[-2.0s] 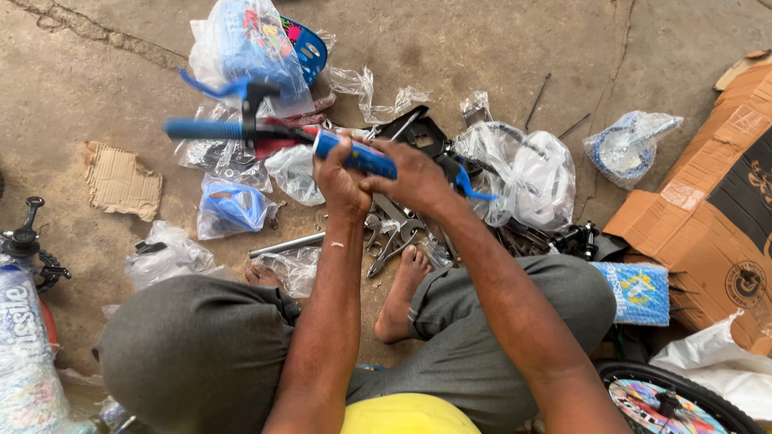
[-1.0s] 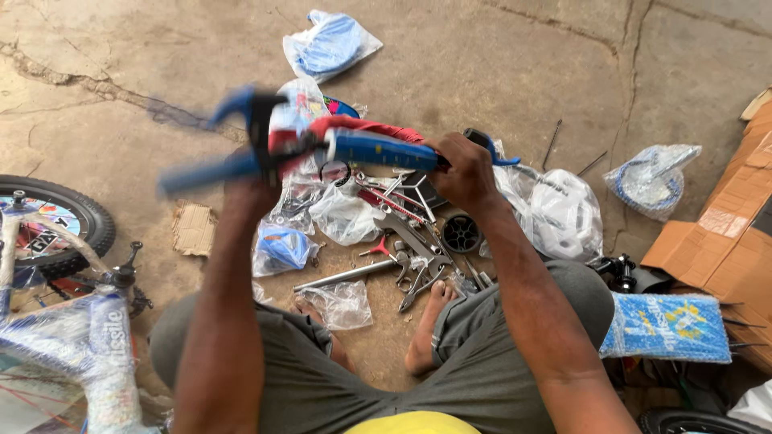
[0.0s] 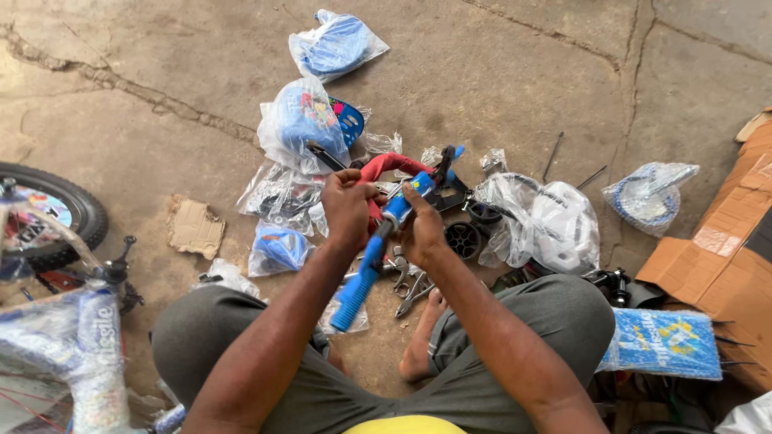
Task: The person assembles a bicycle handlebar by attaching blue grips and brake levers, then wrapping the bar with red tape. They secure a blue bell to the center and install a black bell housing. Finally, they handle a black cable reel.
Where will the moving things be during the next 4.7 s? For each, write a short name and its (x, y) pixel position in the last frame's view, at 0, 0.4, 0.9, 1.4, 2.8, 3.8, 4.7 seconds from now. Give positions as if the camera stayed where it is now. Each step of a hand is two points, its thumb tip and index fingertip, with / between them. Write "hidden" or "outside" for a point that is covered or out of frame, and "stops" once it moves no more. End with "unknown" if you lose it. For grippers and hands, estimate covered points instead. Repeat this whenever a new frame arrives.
red-wrapped handlebar with blue grips: (376, 199) (390, 193) (385, 197) (388, 199) (391, 185) (369, 161) (294, 132)
left hand: (371, 187)/(361, 175) (389, 207)/(382, 194) (383, 213)/(376, 202) (381, 212)/(383, 204) (381, 193)/(376, 196) (352, 166)/(364, 178) (282, 141)/(311, 153)
right hand: (409, 188)/(392, 196) (413, 194)/(423, 184) (405, 202)/(417, 183) (411, 200)/(419, 172) (415, 157)/(423, 121) (401, 163)/(409, 145) (370, 273)/(368, 273)

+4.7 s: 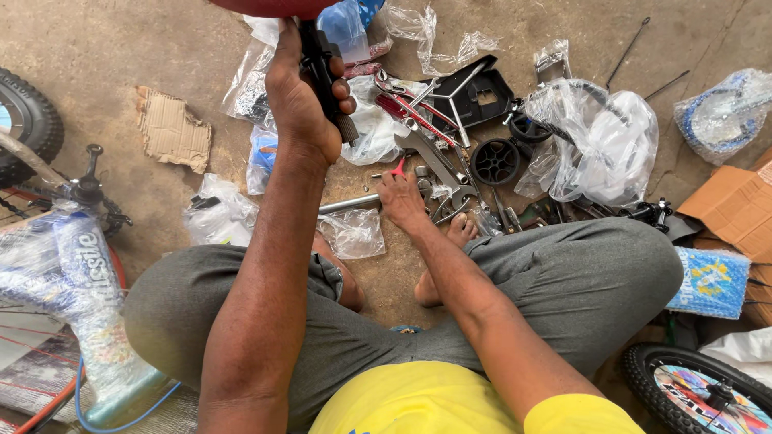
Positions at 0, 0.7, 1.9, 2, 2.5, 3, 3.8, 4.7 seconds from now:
red-wrapped handlebar with blue grips: (296, 10) (347, 64) (341, 43) (324, 34) (232, 49) (383, 64) (253, 72) (222, 66)
steel-handled hammer: (352, 204) (401, 123) (338, 195) stops
left hand: (279, 24)/(319, 44) (321, 29)/(346, 50) (315, 33)/(337, 52) (295, 19)/(321, 43) (189, 19)/(230, 32) (368, 86)/(387, 94) (267, 89)/(292, 98) (236, 85)/(279, 94)
right hand: (383, 188)/(380, 188) (380, 155)/(394, 149) (424, 183)/(428, 170) (415, 183)/(415, 177) (360, 190)/(362, 183) (361, 169)/(364, 164) (189, 247)/(204, 226) (246, 245)/(239, 212)

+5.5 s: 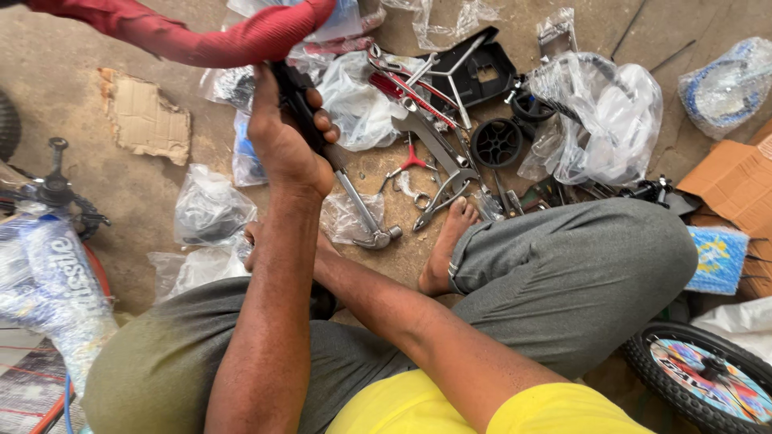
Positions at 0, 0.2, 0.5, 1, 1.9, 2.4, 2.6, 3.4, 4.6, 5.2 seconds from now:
red-wrapped handlebar with blue grips: (241, 45) (258, 45) (265, 51) (283, 35) (419, 61) (410, 60) (398, 61) (379, 16) outside outside
steel-handled hammer: (357, 200) (357, 200) (357, 200) (357, 200) (369, 212) (389, 167) stops
left hand: (252, 69)/(291, 81) (268, 68)/(304, 74) (269, 69)/(321, 63) (277, 47)/(320, 61) (407, 36)/(411, 55) (392, 28)/(406, 52) (380, 31)/(394, 52) (358, 36)/(385, 52) (352, 20)/(372, 4) (422, 9)/outside
right hand: (260, 257)/(247, 239) (253, 253)/(239, 237) (243, 223)/(232, 207) (290, 192)/(281, 180) (351, 212)/(357, 198) (386, 163)/(383, 158) (372, 196)/(368, 181) (356, 229)/(349, 217) (358, 183)/(360, 180) (468, 49)/(459, 33)

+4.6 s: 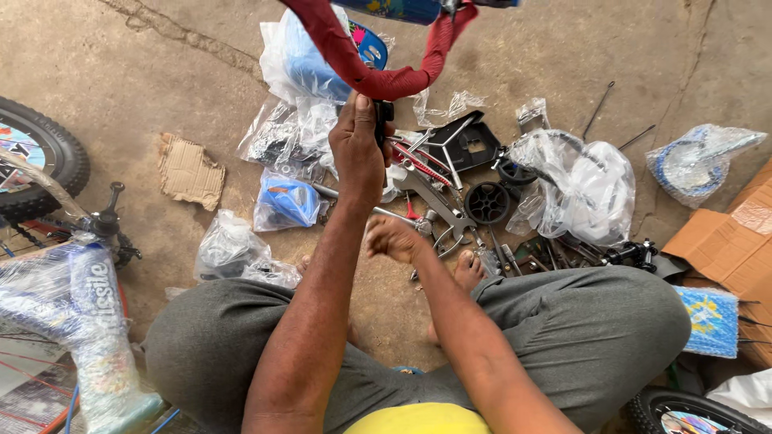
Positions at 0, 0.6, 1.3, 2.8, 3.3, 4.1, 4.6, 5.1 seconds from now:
red-wrapped handlebar with blue grips: (384, 83) (470, 76) (466, 66) (428, 100) (435, 102) (443, 115) (396, 82) (367, 95)
left hand: (361, 99)/(378, 89) (409, 88)/(407, 65) (440, 112)/(430, 115) (394, 133)/(406, 155) (401, 145)/(410, 137) (396, 131)/(399, 115) (388, 121)/(395, 138) (358, 111)/(405, 129)
right hand: (362, 234)/(364, 231) (453, 122)/(446, 110) (467, 106)/(468, 84) (424, 148)/(429, 141) (428, 150)/(432, 143) (426, 146)/(425, 135) (433, 133)/(426, 124) (451, 140)/(442, 127)

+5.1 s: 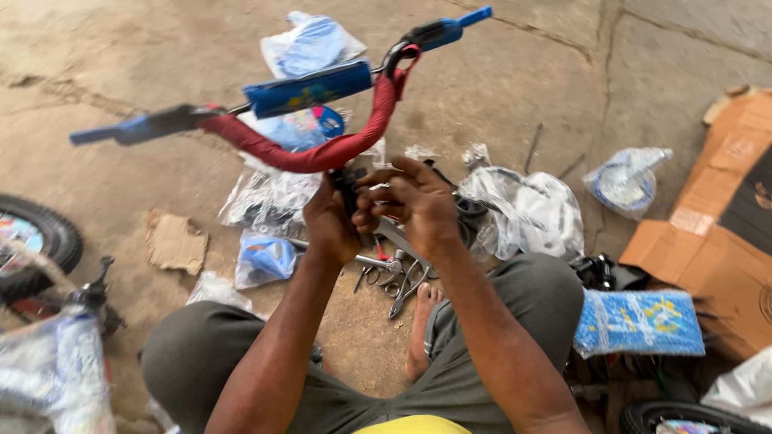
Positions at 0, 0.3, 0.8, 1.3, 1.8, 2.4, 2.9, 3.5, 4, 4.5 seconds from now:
red-wrapped handlebar with blue grips: (323, 154) (344, 160) (353, 165) (357, 166) (363, 162) (356, 167) (363, 170) (373, 177) (363, 167) (357, 164)
left hand: (318, 168)/(360, 178) (332, 176)/(374, 187) (346, 185)/(374, 197) (349, 182)/(378, 195) (350, 187)/(378, 193) (343, 185)/(378, 190) (355, 187)/(390, 185) (364, 190)/(386, 203) (347, 185)/(375, 203) (346, 184)/(371, 203)
right hand: (398, 182)/(389, 173) (385, 180)/(379, 175) (387, 188)/(384, 181) (385, 180)/(381, 188) (386, 191)/(382, 177) (390, 188)/(382, 191) (400, 212)/(388, 201) (394, 185)/(387, 188) (386, 181)/(376, 185) (380, 177)/(377, 176)

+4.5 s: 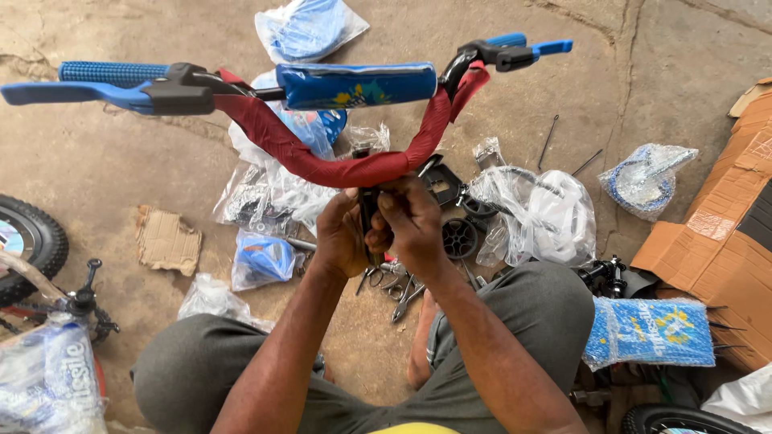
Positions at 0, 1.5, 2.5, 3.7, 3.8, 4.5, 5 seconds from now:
red-wrapped handlebar with blue grips: (362, 169) (377, 167) (373, 170) (372, 166) (375, 169) (330, 138) (151, 259)
left hand: (349, 189)/(376, 210) (358, 188)/(380, 213) (361, 195)/(383, 220) (361, 192)/(387, 213) (361, 194)/(388, 210) (329, 181)/(333, 194) (178, 240)/(171, 236)
right hand: (387, 187)/(383, 183) (397, 181)/(384, 183) (394, 190)/(387, 197) (395, 191)/(384, 183) (397, 192)/(385, 183) (373, 205)/(375, 204) (356, 237)/(361, 230)

